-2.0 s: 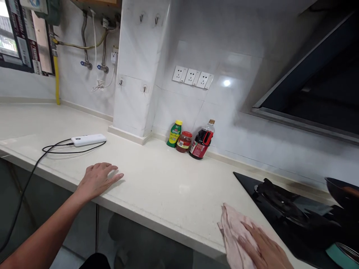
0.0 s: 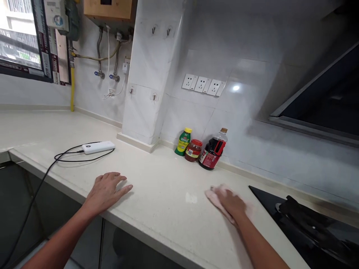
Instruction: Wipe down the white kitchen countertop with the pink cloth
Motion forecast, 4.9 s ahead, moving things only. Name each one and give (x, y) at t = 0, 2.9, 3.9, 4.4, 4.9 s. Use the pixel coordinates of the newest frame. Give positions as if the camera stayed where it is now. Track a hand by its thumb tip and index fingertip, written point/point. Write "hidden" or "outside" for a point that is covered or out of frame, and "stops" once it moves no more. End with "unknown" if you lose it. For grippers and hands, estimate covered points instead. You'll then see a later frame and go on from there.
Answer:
pink cloth: (222, 201) (230, 197) (129, 175) (176, 178) (217, 201)
left hand: (129, 187)/(126, 181) (117, 185)/(118, 177) (113, 176)/(113, 170) (112, 178)/(112, 175) (116, 180)/(115, 175)
right hand: (206, 185)/(215, 187) (223, 186)/(226, 185) (117, 180)/(124, 167) (171, 173)/(170, 170) (206, 191)/(210, 186)

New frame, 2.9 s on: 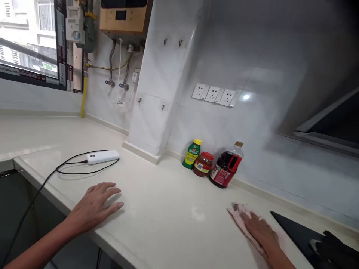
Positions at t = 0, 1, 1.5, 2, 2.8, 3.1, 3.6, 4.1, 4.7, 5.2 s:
pink cloth: (250, 227) (133, 191) (185, 198) (234, 233) (190, 237) outside outside (231, 206) outside outside
left hand: (119, 204)/(120, 193) (115, 194)/(116, 185) (114, 196)/(115, 191) (118, 199)/(118, 192) (116, 196)/(116, 192) (124, 205)/(123, 199) (157, 230)/(162, 218) (151, 226)/(155, 213) (156, 221)/(154, 211) (157, 225)/(157, 214)
right hand: (241, 212)/(243, 210) (120, 196)/(128, 181) (180, 192)/(178, 187) (221, 217)/(225, 210) (184, 244)/(183, 223) outside outside/(161, 259) (239, 208)/(237, 200) outside unknown

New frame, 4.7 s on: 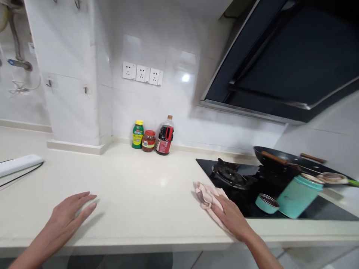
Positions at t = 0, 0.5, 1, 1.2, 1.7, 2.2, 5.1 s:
pink cloth: (212, 203) (220, 216) (231, 232) (173, 236) (174, 240) (223, 236) (21, 245)
left hand: (92, 206)/(95, 199) (94, 208)/(98, 200) (94, 207)/(99, 199) (95, 209)/(98, 199) (95, 211)/(98, 202) (98, 213)/(100, 202) (28, 265)/(43, 233)

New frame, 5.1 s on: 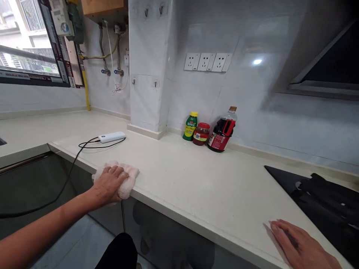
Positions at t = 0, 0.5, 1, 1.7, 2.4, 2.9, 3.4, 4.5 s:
pink cloth: (119, 179) (195, 223) (239, 240) (123, 185) (232, 236) (229, 237) hidden (172, 208)
left hand: (121, 192)/(128, 178) (223, 253)/(223, 229) outside/(269, 254) (128, 189)/(126, 179) outside/(267, 249) outside/(272, 253) unknown

